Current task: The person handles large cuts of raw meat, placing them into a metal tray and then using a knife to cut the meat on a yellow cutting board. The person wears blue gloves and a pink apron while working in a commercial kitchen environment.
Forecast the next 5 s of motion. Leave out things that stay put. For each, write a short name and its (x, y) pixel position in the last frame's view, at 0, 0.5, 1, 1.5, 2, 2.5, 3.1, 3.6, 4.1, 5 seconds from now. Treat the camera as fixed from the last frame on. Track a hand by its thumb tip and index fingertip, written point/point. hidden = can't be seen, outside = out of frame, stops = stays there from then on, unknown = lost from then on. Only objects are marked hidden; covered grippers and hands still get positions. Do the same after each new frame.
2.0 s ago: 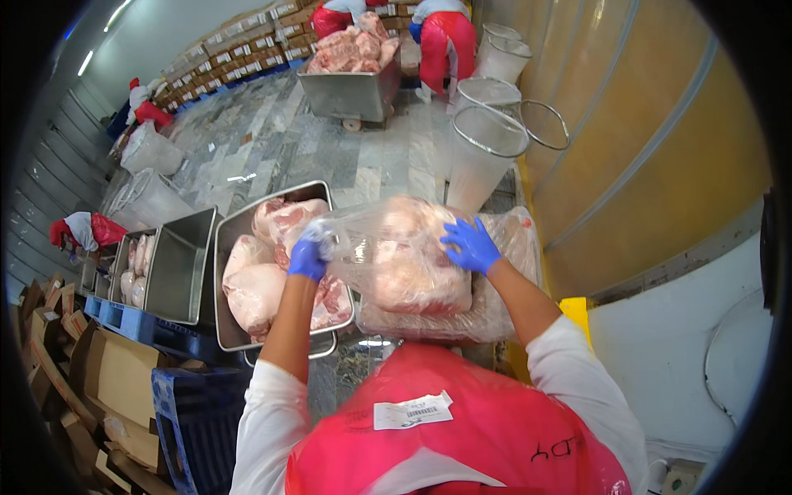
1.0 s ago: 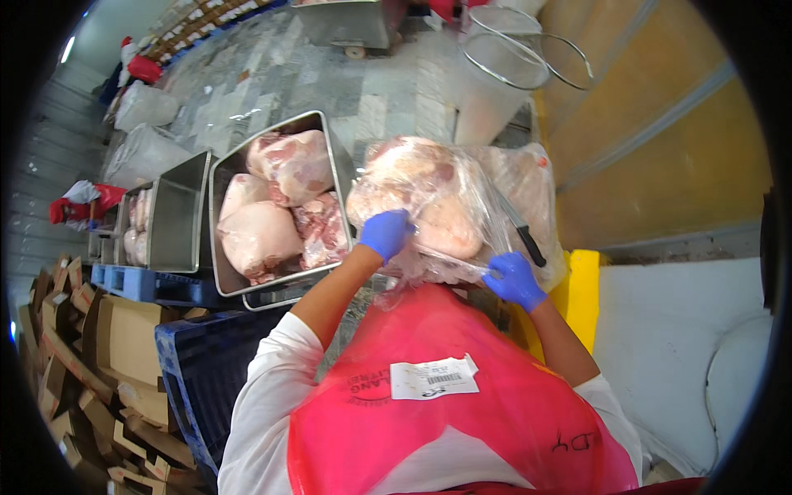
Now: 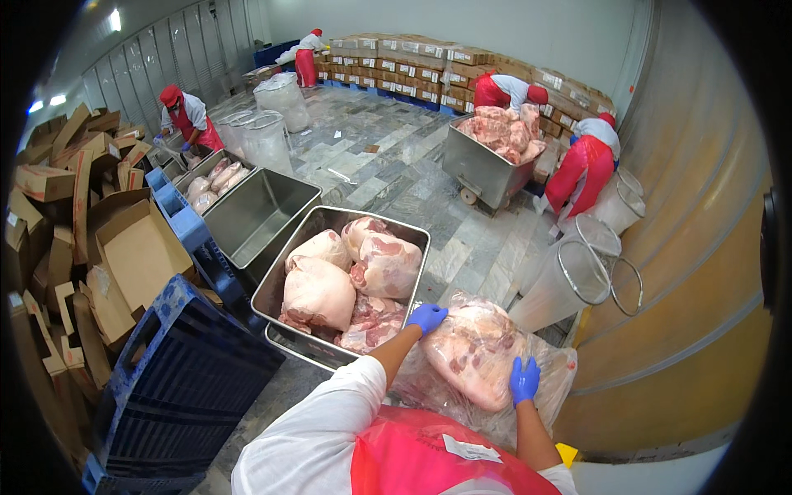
large raw pork leg: (473, 354) (476, 349) (477, 352) (472, 349) (474, 351) (478, 353) (480, 355) (480, 356) (480, 367) (488, 348)
clear plastic wrap: (439, 365) (444, 374) (450, 384) (454, 388) (453, 396) (456, 395) (456, 396) (454, 398) (447, 387) (451, 384)
left hand: (450, 316)/(441, 310) (424, 339)/(424, 327) (405, 319)/(411, 322) (421, 368)/(415, 372) (430, 364)/(434, 363) (428, 365)/(426, 366) (439, 360)/(436, 354) (437, 362)/(434, 366) (466, 326)/(460, 339) (452, 386)/(455, 384)
right hand: (518, 360)/(532, 360) (521, 388)/(518, 391) (539, 434)/(536, 434) (538, 408)/(533, 411) (504, 433)/(505, 436) (528, 410)/(524, 416) (501, 417)/(504, 417) (502, 407)/(497, 407) (522, 407)/(517, 410) (456, 373)/(464, 377)

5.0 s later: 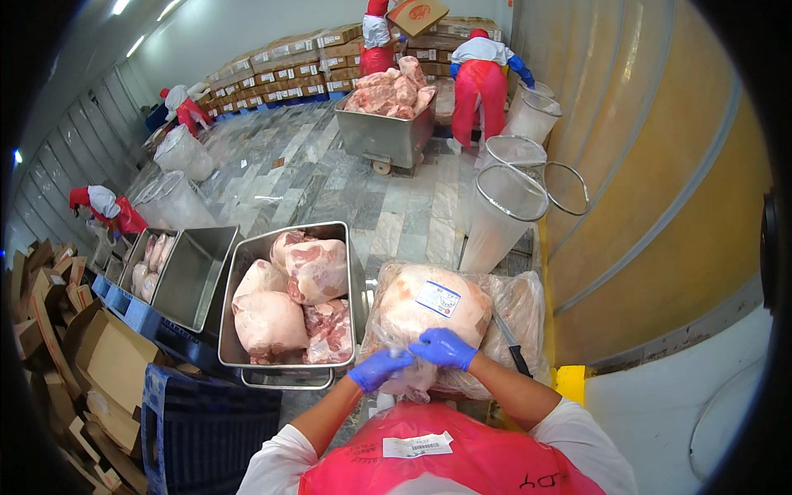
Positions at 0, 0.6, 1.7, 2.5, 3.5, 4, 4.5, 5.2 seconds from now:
large raw pork leg: (433, 309) (432, 311) (431, 309) (427, 319) (408, 326) (454, 308) (440, 318) (433, 319)
clear plastic wrap: (411, 359) (373, 361) (397, 352) (396, 369) (385, 377) (390, 336) (338, 338) (393, 375)
left hand: (411, 361)/(416, 357) (328, 362)/(340, 363) (396, 334)/(406, 333) (390, 362)/(395, 369) (362, 337)/(370, 335) (347, 320)/(347, 324) (265, 317)/(269, 318) (343, 351)/(342, 346)
right hand: (411, 347)/(423, 346) (429, 323)/(423, 307) (425, 350)/(428, 331) (450, 336)/(471, 298) (435, 349)/(461, 322) (476, 303)/(491, 283) (433, 341)/(433, 311) (485, 409)/(491, 407)

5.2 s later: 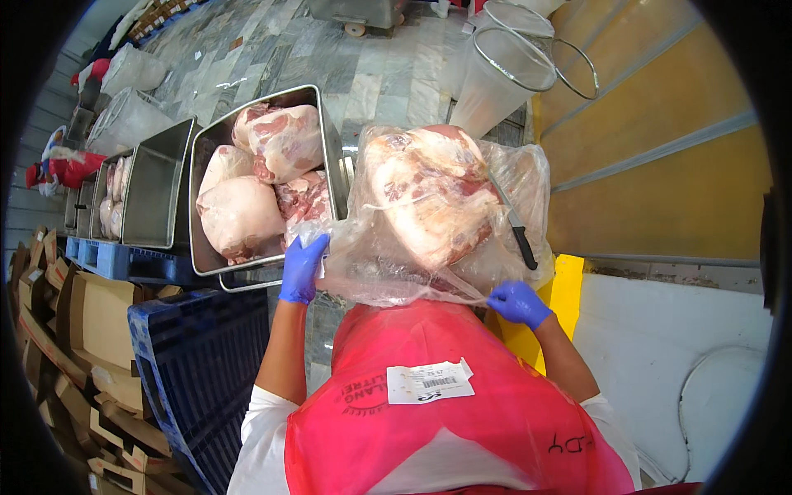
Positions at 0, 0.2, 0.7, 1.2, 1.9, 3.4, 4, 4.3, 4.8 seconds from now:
large raw pork leg: (432, 194) (432, 194) (432, 194) (432, 194) (432, 194) (435, 184) (416, 165) (418, 174) (428, 178)
clear plastic wrap: (384, 260) (351, 253) (357, 220) (343, 235) (373, 246) (375, 213) (381, 233) (381, 222) (373, 217)
left hand: (323, 238)/(322, 230) (314, 235)/(315, 232) (292, 263)/(292, 259) (335, 241)/(339, 237) (389, 264)/(384, 224) (360, 224)/(356, 215) (378, 227)/(369, 213) (370, 250)/(359, 240) (366, 247)/(352, 231)
right hand: (487, 296)/(493, 294) (456, 231)/(459, 214) (419, 61)/(422, 60) (342, 293)/(312, 248) (378, 246)/(373, 233) (404, 166)/(410, 137) (371, 134)/(378, 129) (368, 178)/(360, 149) (421, 163)/(433, 131)

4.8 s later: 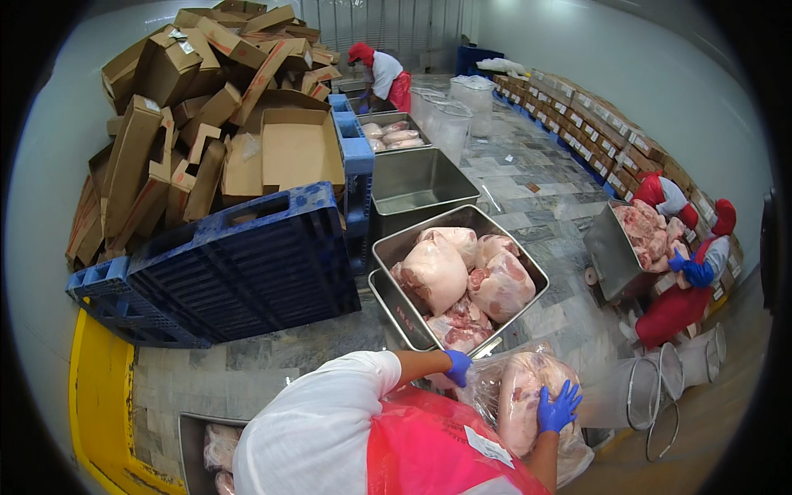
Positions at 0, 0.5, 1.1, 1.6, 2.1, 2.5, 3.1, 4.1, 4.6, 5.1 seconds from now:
large raw pork leg: (536, 401) (536, 401) (535, 399) (536, 402) (537, 408) (559, 418) (559, 418) (537, 405) stops
clear plastic wrap: (485, 381) (482, 384) (482, 380) (483, 383) (485, 388) (472, 398) (471, 390) (474, 393) (468, 383) (471, 384)
left hand: (461, 387)/(465, 371) (460, 385)/(460, 372) (462, 388)/(460, 373) (461, 387)/(462, 376) (461, 388)/(461, 379) (453, 387)/(454, 370) (451, 389)/(453, 373) (453, 390)/(452, 377) (461, 381)/(459, 372) (488, 364)/(484, 383)
right hand: (544, 390)/(569, 383) (547, 388)/(570, 381) (550, 384)/(573, 379) (551, 386)/(574, 380) (550, 378)/(570, 367) (541, 288)/(603, 228) (513, 353)/(516, 337) (516, 410)/(537, 398) (477, 408)/(499, 384) (454, 391)/(486, 367)

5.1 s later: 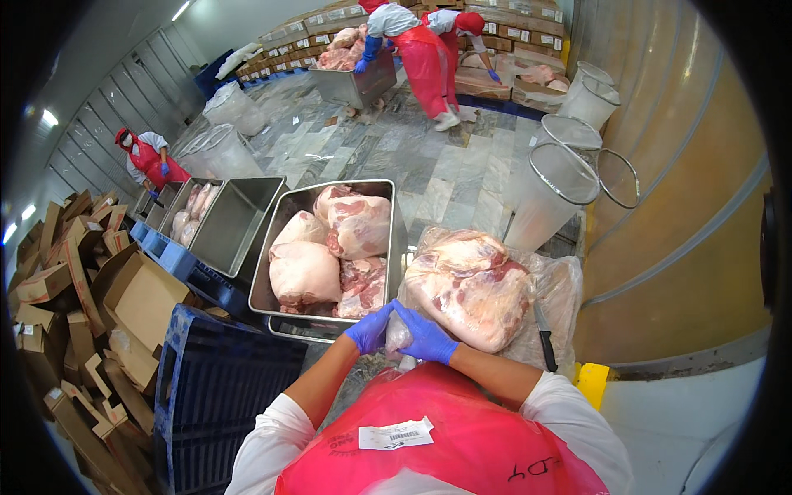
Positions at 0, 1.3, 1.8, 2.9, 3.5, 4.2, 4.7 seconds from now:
large raw pork leg: (470, 290) (469, 289) (471, 292) (448, 301) (488, 270) (466, 273) (495, 272)
clear plastic wrap: (401, 328) (423, 338) (451, 336) (398, 311) (414, 305) (418, 305) (437, 312)
left hand: (395, 301)/(414, 313) (426, 322)/(431, 322) (413, 320)/(412, 315) (400, 290)/(406, 290) (375, 291)/(382, 289) (415, 309)/(399, 295) (440, 321)/(420, 294)
right hand: (395, 347)/(397, 305) (504, 296)/(531, 277) (557, 323)/(561, 324) (504, 312)/(497, 315) (516, 270)/(527, 258) (471, 300)/(494, 249) (517, 263)/(536, 236)

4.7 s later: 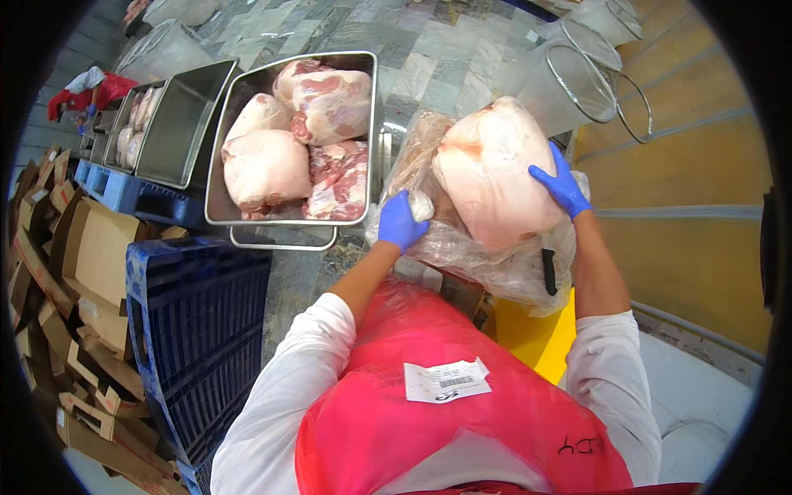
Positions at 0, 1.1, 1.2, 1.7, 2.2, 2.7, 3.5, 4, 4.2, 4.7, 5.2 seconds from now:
large raw pork leg: (499, 176) (493, 183) (494, 184) (491, 189) (475, 192) (472, 201) (478, 184) stops
clear plastic wrap: (427, 213) (413, 209) (415, 210) (423, 214) (422, 241) (446, 233) (465, 223) (464, 212) (462, 217) (461, 204) (468, 227)
left hand: (430, 223)/(406, 191) (411, 175)/(417, 173) (424, 180)/(429, 179) (423, 216)/(420, 217) (428, 208)/(432, 215) (454, 168)/(456, 174) (471, 190)/(462, 182) (465, 226)/(460, 201) (467, 222)/(463, 194) (456, 189)/(449, 162) (456, 165)/(453, 146)
right hand: (528, 172)/(549, 144) (484, 259)/(512, 230) (485, 241)/(517, 215) (498, 225)/(545, 194) (491, 229)/(538, 201) (520, 214)/(530, 190) (499, 255)/(507, 238) (449, 262)/(445, 250) (518, 237)/(525, 242) (528, 228)/(528, 242) (509, 316)/(509, 320)

